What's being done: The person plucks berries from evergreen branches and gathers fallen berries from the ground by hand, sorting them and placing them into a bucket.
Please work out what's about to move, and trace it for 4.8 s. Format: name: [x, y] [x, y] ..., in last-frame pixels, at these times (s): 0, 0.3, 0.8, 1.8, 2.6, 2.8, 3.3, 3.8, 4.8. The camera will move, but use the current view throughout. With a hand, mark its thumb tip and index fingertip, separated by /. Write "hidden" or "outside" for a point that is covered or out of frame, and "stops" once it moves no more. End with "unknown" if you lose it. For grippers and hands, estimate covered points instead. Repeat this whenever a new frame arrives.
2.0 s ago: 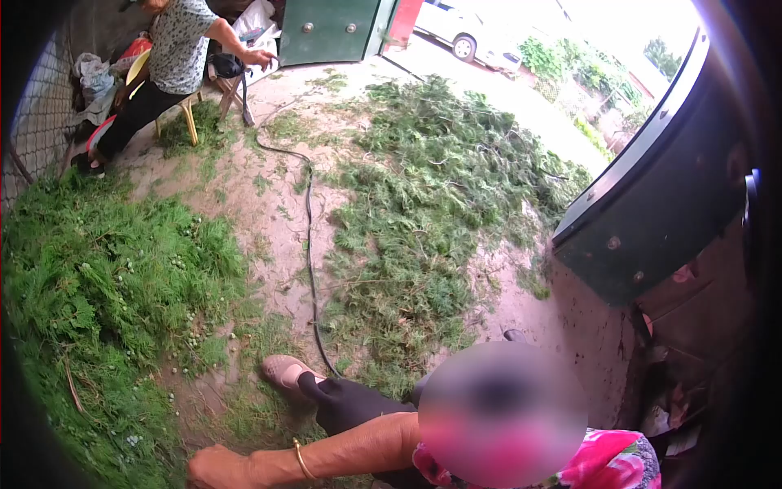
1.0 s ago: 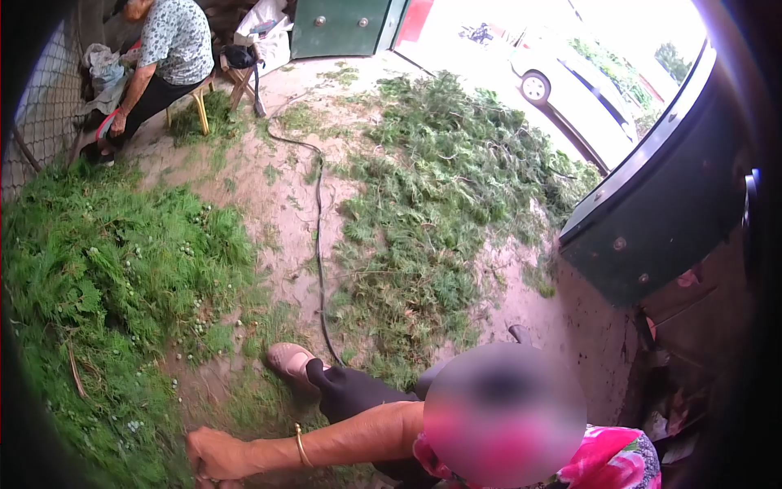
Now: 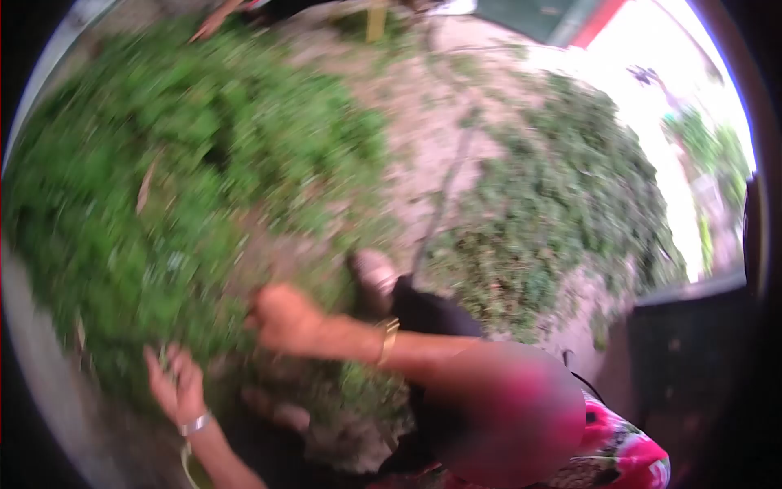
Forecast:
handful of green berries: [167, 363] [149, 428] hidden hidden hidden hidden hidden hidden hidden
large fan-shaped evergreen branch: hidden hidden hidden [228, 314] hidden hidden hidden hidden [209, 287]
left hand: [144, 347]/[162, 352] [129, 416]/[137, 414] [234, 486]/[220, 485] [240, 319]/[228, 310] [234, 351]/[232, 348] [229, 333]/[219, 313] [183, 310]/[187, 311] [203, 314]/[199, 311] [149, 330]/[132, 323]
right hand: [257, 323]/[263, 319] [250, 316]/[257, 311] [255, 334]/[261, 329] [279, 363]/[274, 348] [254, 349]/[255, 347] [252, 342]/[254, 336] [262, 323]/[264, 315] [243, 296]/[251, 295] [237, 254]/[248, 266]

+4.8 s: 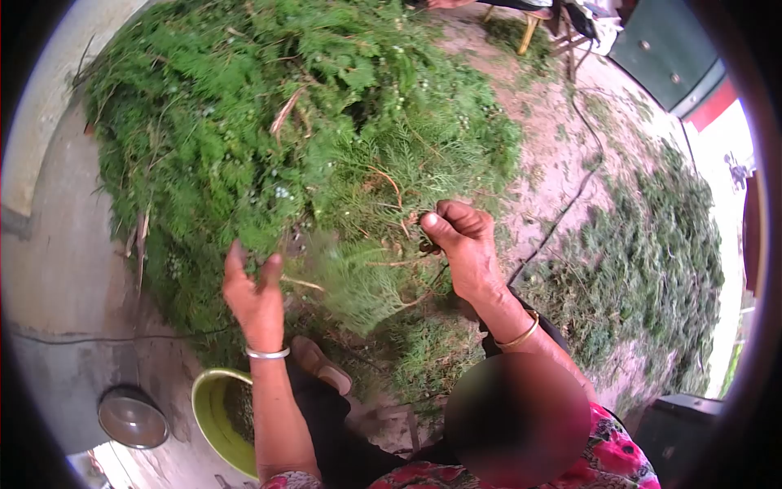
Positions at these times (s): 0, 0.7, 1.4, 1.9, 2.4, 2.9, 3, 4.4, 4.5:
large fan-shaped evergreen branch: [376, 238] [336, 262] [413, 193] [409, 211] [391, 207] [382, 220] [371, 223] [332, 205] [307, 210]
left hand: [263, 256]/[242, 242] [290, 258]/[286, 249] [364, 278]/[373, 284] [384, 281]/[387, 284] [340, 271]/[342, 273] [336, 275]/[339, 272] [332, 274]/[335, 270] [274, 262]/[276, 266] [267, 261]/[269, 266]
right hand: [424, 217]/[432, 233] [370, 268]/[386, 262] [415, 241]/[388, 230] [396, 255]/[372, 254] [479, 182]/[463, 184] [447, 218]/[441, 206] [444, 224]/[441, 215] [453, 229]/[445, 222] [457, 221]/[448, 221]

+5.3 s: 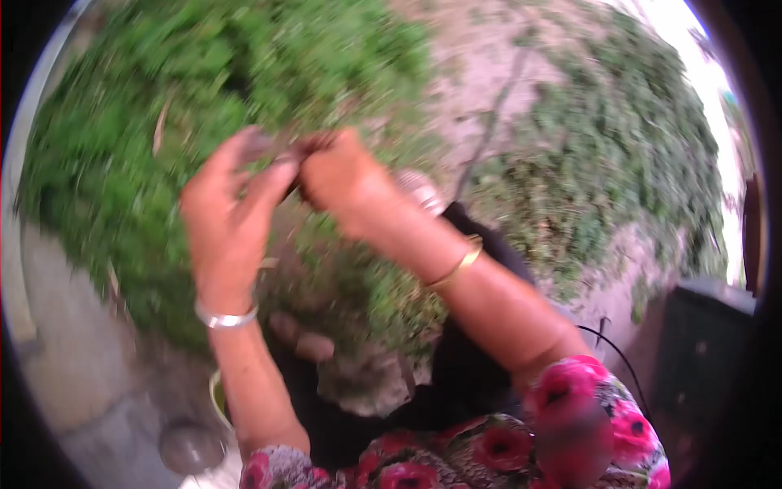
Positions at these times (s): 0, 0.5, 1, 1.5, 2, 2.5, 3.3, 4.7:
small evergreen leaf tuft: hidden hidden [272, 233] [278, 241] [292, 238] [299, 242] [287, 247] [282, 242]
left hand: [281, 161]/[263, 131] [263, 259]/[266, 261] [336, 304]/[327, 304] [354, 309]/[355, 307] [423, 332]/[420, 329] [420, 336]/[422, 326] [395, 326]/[394, 325] [389, 310]/[390, 313]
right hand: [286, 172]/[287, 182] [273, 223]/[275, 218] [256, 231]/[270, 236] [267, 234]/[285, 235] [279, 223]/[302, 225] [277, 229]/[317, 225] [277, 237]/[295, 237] [270, 232]/[290, 229]

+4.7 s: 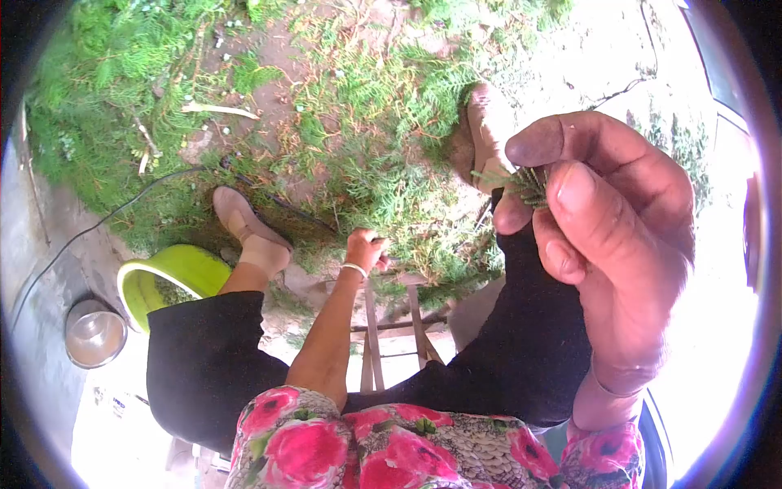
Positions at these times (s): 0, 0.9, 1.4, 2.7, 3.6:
small evergreen leaf tuft: [525, 183] [514, 200] [490, 208] hidden hidden
left hand: [390, 241]/[388, 244] [305, 121]/[302, 122] [296, 105]/[296, 105] [355, 158]/[369, 147] [350, 68]/[347, 29]
right hand: [575, 162]/[527, 147] [548, 171]/[518, 171] [514, 198]/[501, 187] [527, 210]/[508, 187] [510, 383]/[514, 310]

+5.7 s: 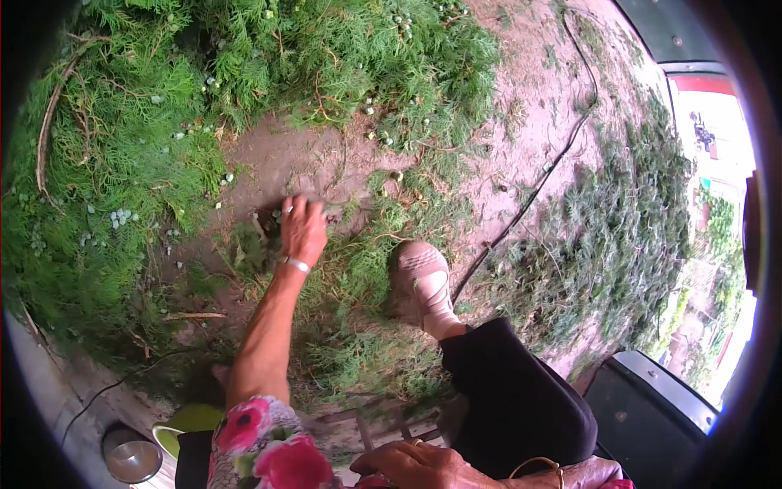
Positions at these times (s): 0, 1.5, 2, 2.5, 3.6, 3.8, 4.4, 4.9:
evergreen sprig with reddish stem and berries: hidden [248, 394] [234, 383] [228, 488] hidden hidden hidden hidden
left hand: [323, 217]/[320, 207] [366, 368]/[361, 351] [266, 290]/[245, 281] [239, 343]/[235, 336] outside outside outside outside

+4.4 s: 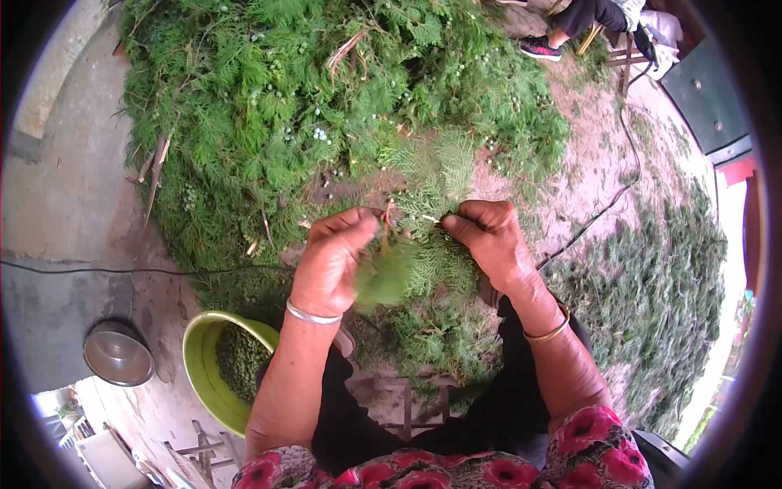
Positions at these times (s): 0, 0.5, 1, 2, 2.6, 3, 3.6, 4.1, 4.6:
evergreen sprig with reddish stem and berries: [422, 222] [430, 214] [429, 221] [407, 229] [412, 237] [413, 239] [448, 184] [508, 176] [498, 179]
few plucked green berries: hidden [370, 196] [369, 204] hidden hidden hidden [360, 247] [298, 262] hidden
left hand: [371, 224]/[385, 207] [352, 211]/[358, 205] [372, 212]/[345, 192] [370, 210]/[360, 202] [370, 212]/[364, 210] [365, 219]/[361, 222] [358, 221]/[366, 221] [293, 246]/[301, 243] [344, 244]/[347, 243]
right hand: [448, 222]/[463, 231] [452, 225]/[473, 241] [451, 230]/[476, 242] [444, 235]/[468, 244] [445, 240]/[462, 247] [448, 240]/[468, 249] [464, 213]/[463, 216] [492, 201]/[475, 202] [506, 217]/[489, 206]

